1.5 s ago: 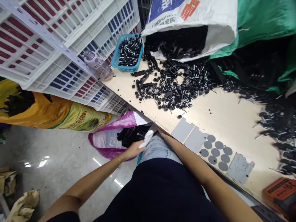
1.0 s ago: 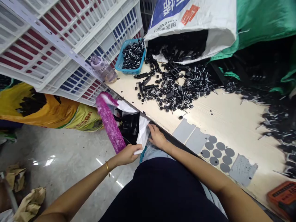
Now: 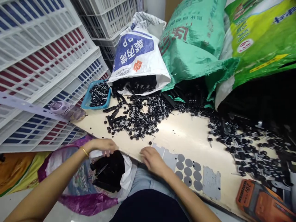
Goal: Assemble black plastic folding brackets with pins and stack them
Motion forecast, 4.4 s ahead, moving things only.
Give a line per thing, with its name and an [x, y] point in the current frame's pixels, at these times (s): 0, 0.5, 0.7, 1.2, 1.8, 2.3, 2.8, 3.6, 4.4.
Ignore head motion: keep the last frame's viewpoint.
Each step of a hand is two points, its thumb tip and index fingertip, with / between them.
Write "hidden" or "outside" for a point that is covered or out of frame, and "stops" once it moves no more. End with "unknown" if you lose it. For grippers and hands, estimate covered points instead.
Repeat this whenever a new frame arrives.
purple and white woven sack: [86, 176] [77, 169] stops
long black plastic bracket bar: [169, 101] [169, 100] [173, 103] [190, 143] [190, 148] [189, 148] [188, 149] [197, 156] [195, 155]
short black plastic link: hidden hidden hidden [156, 119] [165, 129] [137, 156] [142, 120] [165, 142] [171, 145]
left hand: [120, 145]/[116, 148] [151, 95]/[146, 88] [147, 100]/[149, 96] [154, 122]/[158, 121] [167, 129]/[171, 125] [141, 156]/[140, 155] [144, 120]/[143, 120] [165, 140]/[167, 133] [170, 147]/[171, 142]
right hand: [143, 157]/[140, 155] [172, 108]/[175, 102] [176, 109]/[178, 105] [198, 155]/[200, 150] [196, 160]/[197, 156] [193, 159]/[195, 155] [193, 159]/[195, 154] [205, 167]/[203, 165] [191, 154]/[194, 151]

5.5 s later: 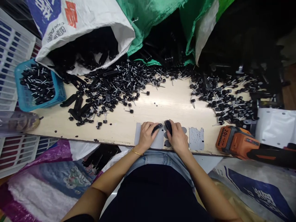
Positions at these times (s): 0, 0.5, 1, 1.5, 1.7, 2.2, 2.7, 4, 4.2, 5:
long black plastic bracket bar: [169, 128] [169, 127] [169, 127] [170, 127] [170, 126] [170, 126] [170, 126] [181, 139] [182, 138] [165, 120]
short black plastic link: [157, 128] [161, 124] [161, 124] [165, 123] [165, 123] [165, 124] [165, 124] hidden hidden [159, 135]
left hand: [158, 128]/[159, 123] [161, 126]/[162, 120] [163, 126]/[162, 121] [165, 121]/[166, 117] [168, 122]/[169, 119] [167, 124]/[169, 116] [166, 125]/[167, 117] [174, 132]/[180, 131] [173, 131]/[179, 130] [160, 122]/[165, 119]
right hand: [169, 129]/[168, 121] [167, 129]/[165, 119] [167, 129]/[166, 119] [168, 129]/[167, 117] [168, 129]/[168, 116] [168, 128]/[168, 116] [168, 127]/[166, 117] [216, 137]/[209, 129] [222, 134]/[218, 130] [240, 84]/[240, 85]

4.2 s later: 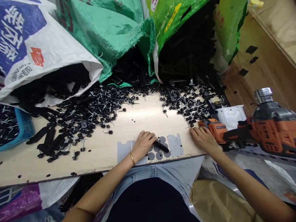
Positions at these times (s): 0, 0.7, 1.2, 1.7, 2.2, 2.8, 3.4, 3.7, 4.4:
long black plastic bracket bar: [160, 146] [143, 133] [141, 136] [141, 135] [147, 144] [145, 153] [147, 157] [149, 157] [138, 143]
short black plastic link: hidden [139, 149] [139, 153] [144, 152] [151, 165] [153, 176] hidden hidden [129, 161]
black forked bracket arm: hidden [188, 91] [163, 127] [161, 125] [158, 123] [156, 131] [158, 132] [161, 135] [156, 140]
left hand: [152, 142]/[157, 140] [139, 135]/[143, 132] [139, 139]/[141, 134] [143, 138]/[143, 134] [150, 150]/[149, 139] [147, 160]/[146, 151] [147, 166]/[148, 155] [145, 162]/[149, 155] [137, 147]/[140, 142]
right hand: [193, 134]/[190, 131] [189, 93]/[191, 94] [167, 118]/[170, 111] unknown

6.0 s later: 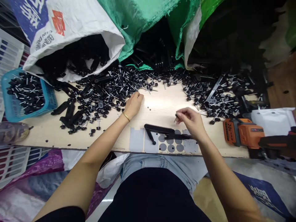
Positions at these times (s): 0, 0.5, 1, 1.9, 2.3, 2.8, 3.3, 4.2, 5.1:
long black plastic bracket bar: [159, 129] [159, 129] [159, 129] [159, 128] [160, 128] [157, 126] [156, 127] [172, 143] [166, 153]
short black plastic link: [150, 136] [150, 136] [151, 136] [150, 135] [150, 134] [147, 129] [147, 126] [180, 167] [171, 173]
black forked bracket arm: [181, 137] [185, 137] [185, 137] [186, 136] [187, 138] [179, 136] [178, 137] [199, 123] [196, 127]
metal pin with black knob: [176, 117] [174, 133] [175, 132] [175, 131] hidden hidden hidden hidden hidden
metal pin with black knob: [139, 94] [142, 121] [145, 123] [146, 127] hidden hidden hidden hidden hidden
left hand: [139, 100]/[144, 98] [145, 121]/[143, 117] [146, 124]/[147, 120] [146, 126]/[149, 124] [147, 136]/[138, 116] [150, 135]/[141, 118] [149, 132]/[145, 114] [175, 147]/[174, 140] [172, 139]/[175, 141]
right hand: [176, 112]/[176, 112] [177, 132]/[175, 130] [179, 133]/[176, 131] [176, 139]/[174, 128] [156, 133]/[146, 123] [157, 128]/[145, 121] [156, 133]/[146, 125] [190, 123]/[180, 131] [186, 129]/[177, 135]

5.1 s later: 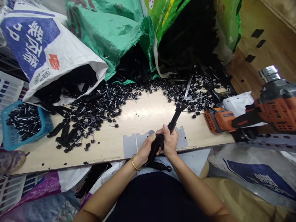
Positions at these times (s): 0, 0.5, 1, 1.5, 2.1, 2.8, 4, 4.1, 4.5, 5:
long black plastic bracket bar: [155, 149] [154, 145] [151, 136] [148, 171] [148, 155] [157, 128] [145, 105] stops
short black plastic link: [161, 166] [160, 160] hidden hidden hidden hidden [139, 101] stops
black forked bracket arm: [174, 121] [173, 118] [166, 128] [159, 170] [151, 149] [165, 121] [152, 101] stops
long black plastic bracket bar: hidden hidden hidden hidden hidden hidden [153, 102] [160, 120] [155, 124] [156, 126]
short black plastic link: hidden hidden hidden hidden hidden hidden [99, 116] [120, 125] [146, 127] [149, 126]
left hand: [155, 134]/[162, 138] [158, 140]/[161, 132] [155, 142]/[154, 125] [152, 182]/[157, 164] [146, 158]/[147, 147] [156, 130]/[150, 113] [102, 112]/[99, 107] [125, 124]/[123, 122] [148, 128]/[148, 124] [150, 127]/[150, 122]
right hand: [164, 123]/[161, 131] [164, 120]/[163, 128] [173, 134]/[178, 124] [158, 176]/[166, 175] [147, 154]/[154, 161] [154, 116]/[146, 118] [156, 109]/[162, 107] [163, 126]/[168, 125] [156, 129]/[155, 121] [157, 130]/[154, 120]

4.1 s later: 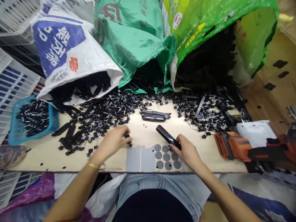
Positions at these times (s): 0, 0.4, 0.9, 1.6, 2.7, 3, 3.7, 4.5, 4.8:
long black plastic bracket bar: [168, 137] [162, 140] [163, 142] [163, 141] [167, 145] [166, 144] [164, 143] [166, 156] [164, 158]
short black plastic link: [127, 137] [152, 142] [155, 140] [157, 136] [159, 136] [160, 136] [164, 153] [171, 183] [173, 183]
black forked bracket arm: [200, 106] [200, 106] [200, 106] [200, 106] [200, 106] [201, 101] [189, 131] [189, 135] [185, 138]
left hand: [132, 137]/[130, 135] [154, 142]/[155, 138] [156, 142]/[157, 136] [159, 138]/[161, 133] [160, 137]/[161, 130] [160, 136]/[162, 130] [161, 144]/[160, 141] [171, 165]/[169, 161] [169, 162]/[168, 162]
right hand: [171, 144]/[176, 143] [163, 145]/[162, 136] [163, 146]/[161, 135] [164, 146]/[161, 133] [192, 115]/[195, 115] [193, 108]/[200, 111] [189, 138]/[183, 146] [184, 146]/[180, 155] [180, 148]/[172, 153]

